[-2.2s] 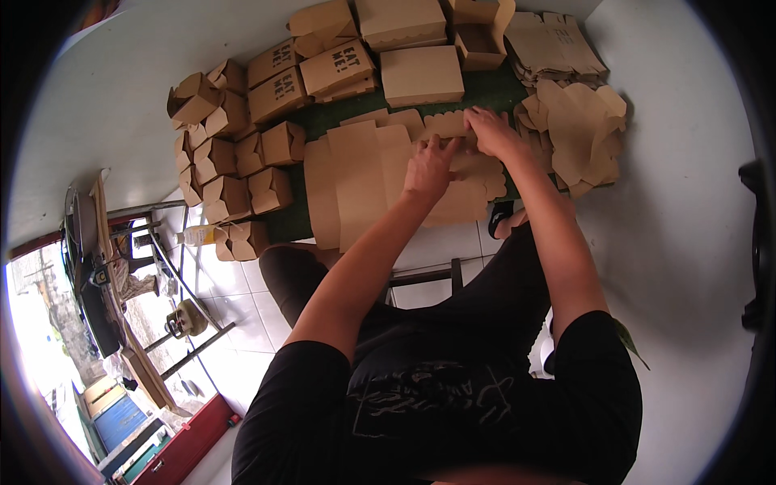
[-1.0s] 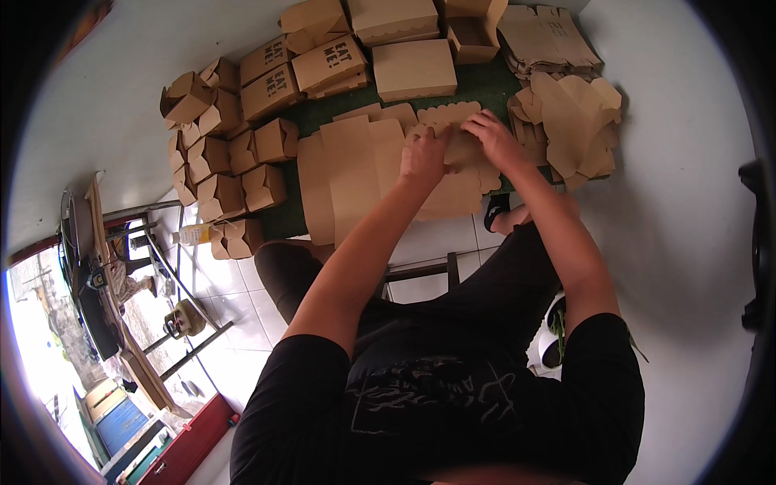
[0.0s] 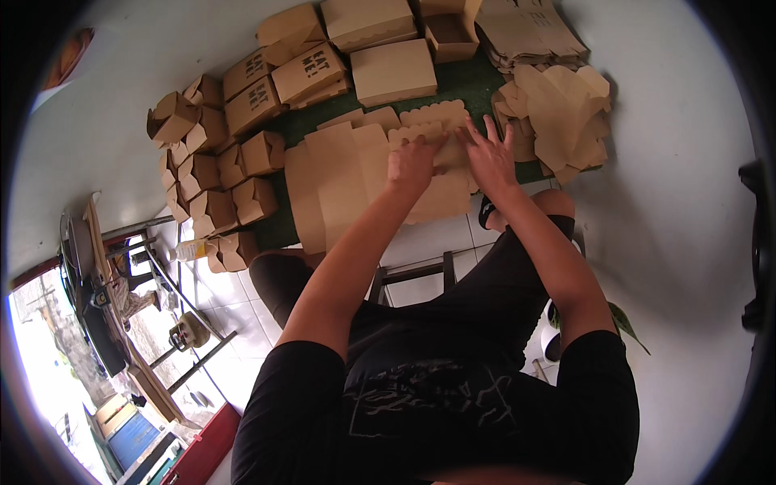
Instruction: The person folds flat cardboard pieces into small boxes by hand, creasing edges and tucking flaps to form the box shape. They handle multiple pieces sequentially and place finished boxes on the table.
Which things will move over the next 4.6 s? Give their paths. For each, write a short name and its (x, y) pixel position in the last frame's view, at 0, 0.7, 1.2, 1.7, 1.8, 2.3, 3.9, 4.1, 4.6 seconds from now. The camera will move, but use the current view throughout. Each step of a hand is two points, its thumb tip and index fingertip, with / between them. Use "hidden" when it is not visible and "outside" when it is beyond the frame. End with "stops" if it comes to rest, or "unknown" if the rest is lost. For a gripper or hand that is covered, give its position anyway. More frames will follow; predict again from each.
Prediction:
left hand: (439, 173)/(444, 135) (439, 172)/(445, 136) (432, 180)/(430, 148) (420, 227)/(418, 183) (418, 223)/(419, 181) (416, 206)/(417, 171) (417, 192)/(410, 187) (418, 191)/(410, 186) (419, 186)/(406, 178)
right hand: (475, 152)/(461, 129) (469, 153)/(455, 135) (458, 162)/(456, 143) (441, 222)/(426, 187) (442, 216)/(428, 184) (444, 204)/(433, 190) (445, 188)/(443, 178) (444, 185)/(445, 175) (444, 177)/(447, 168)

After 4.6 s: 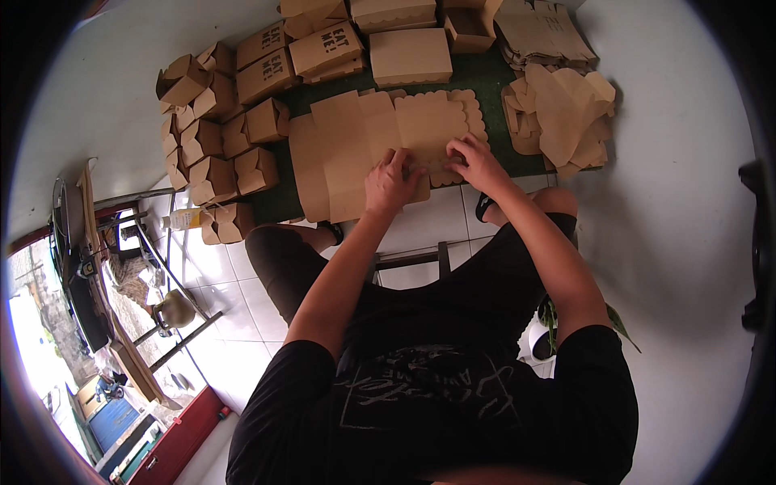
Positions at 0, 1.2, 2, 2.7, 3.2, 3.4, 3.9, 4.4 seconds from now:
left hand: (424, 169)/(411, 161) (429, 172)/(418, 168) (432, 178)/(418, 162) (437, 173)/(432, 163) (441, 167)/(440, 162) (442, 170)/(443, 165) (454, 177)/(455, 172) (461, 172)/(454, 169)
right hand: (449, 164)/(452, 155) (447, 170)/(454, 149) (453, 167)/(455, 149) (476, 187)/(466, 160) (476, 178)/(470, 160) (478, 175)/(472, 165) (478, 171)/(472, 165) (472, 163)/(474, 154)

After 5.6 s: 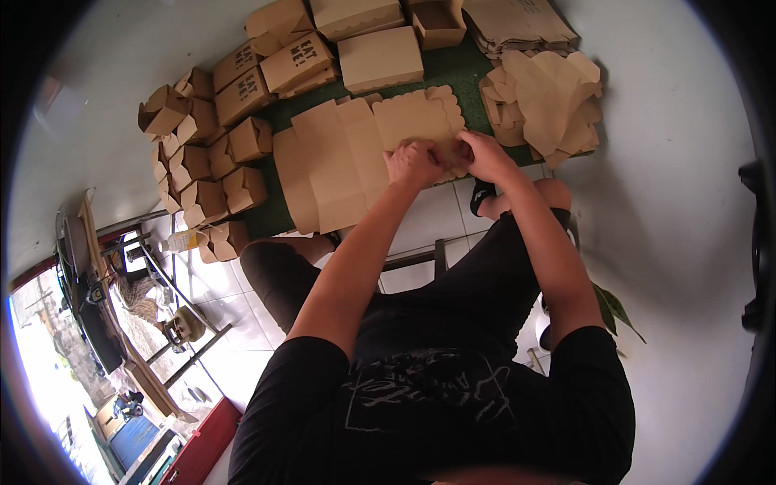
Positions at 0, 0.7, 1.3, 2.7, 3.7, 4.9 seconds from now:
flat brown cardboard box blank with scalloped edges: (369, 155) (368, 155) (370, 154) (381, 161) (386, 159) (387, 160)
left hand: (447, 169)/(436, 165) (438, 188)/(437, 165) (429, 169)/(426, 157) (390, 184)/(386, 163) (389, 148)/(375, 108) (390, 140)/(393, 113)
right hand: (464, 160)/(458, 148) (456, 169)/(452, 151) (460, 169)/(455, 156) (426, 130)/(431, 118) (432, 122)/(428, 104) (447, 118)/(440, 100)

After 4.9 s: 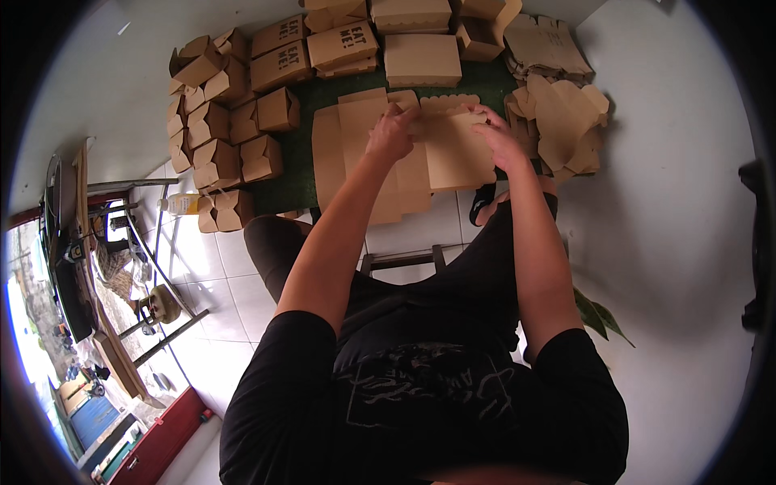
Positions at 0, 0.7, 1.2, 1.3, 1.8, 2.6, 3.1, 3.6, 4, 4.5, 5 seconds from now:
flat brown cardboard box blank with scalloped edges: (406, 156) (408, 158) (410, 167) (407, 169) (397, 182) (399, 205) (400, 219) (402, 222) (399, 227) (396, 232) (393, 235)
left hand: (412, 138)/(419, 113) (449, 111)/(449, 101) (443, 108)/(446, 97) (441, 108)/(445, 98) (434, 115)/(434, 106) (428, 154)/(422, 138) (424, 172)/(420, 155) (422, 176)/(418, 161) (420, 169)/(415, 153) (418, 164)/(415, 156) (415, 161)/(412, 155)
right hand: (470, 125)/(465, 108) (472, 105)/(479, 101) (476, 99)/(476, 94) (474, 101)/(473, 96) (455, 118)/(453, 107) (439, 145)/(442, 134) (443, 159)/(441, 148) (432, 171)/(432, 162) (436, 166)/(432, 156) (433, 171)/(428, 158) (430, 169)/(428, 163)

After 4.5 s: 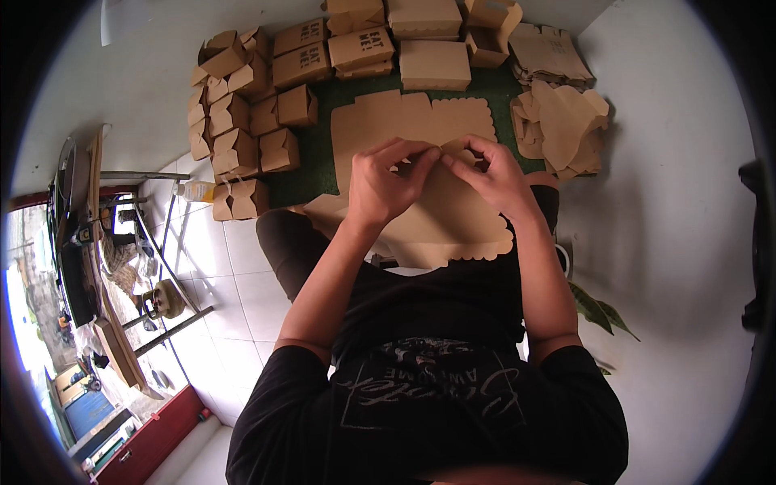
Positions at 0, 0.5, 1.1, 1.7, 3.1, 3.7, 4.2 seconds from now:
flat brown cardboard box blank with scalloped edges: (410, 217) (407, 220) (408, 220) (411, 213) (440, 176) (426, 168) (422, 175)
left hand: (432, 152)/(429, 146) (429, 150)/(426, 145) (430, 150)/(425, 145) (417, 156)/(420, 142) (421, 133)/(415, 115) (399, 124)/(394, 111) (383, 134)/(375, 126)
right hand: (446, 160)/(440, 150) (442, 159)/(441, 155) (442, 156)/(443, 152) (446, 151)/(448, 144) (449, 109)/(447, 101) (416, 102)/(415, 100) (422, 115)/(430, 93)

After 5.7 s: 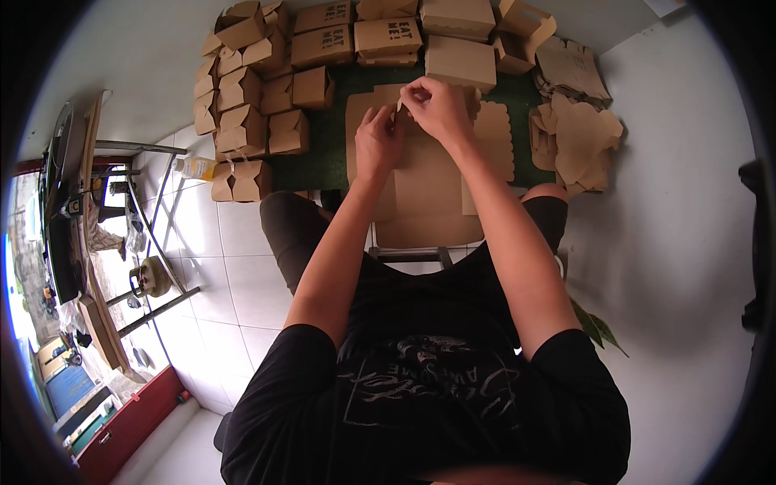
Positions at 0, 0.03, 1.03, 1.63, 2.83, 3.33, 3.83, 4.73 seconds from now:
left hand: (397, 119)/(396, 109) (397, 120)/(396, 110) (400, 118)/(395, 110) (398, 118)/(393, 109) (387, 120)/(380, 103) (386, 115)/(386, 100) (390, 115)/(391, 101) (397, 123)/(394, 110)
right hand: (401, 91)/(406, 92) (401, 92)/(406, 94) (413, 106)/(411, 92) (471, 89)/(472, 62) (433, 99)/(424, 87) (444, 109)/(428, 91) (450, 111)/(438, 96) (438, 116)/(433, 104)

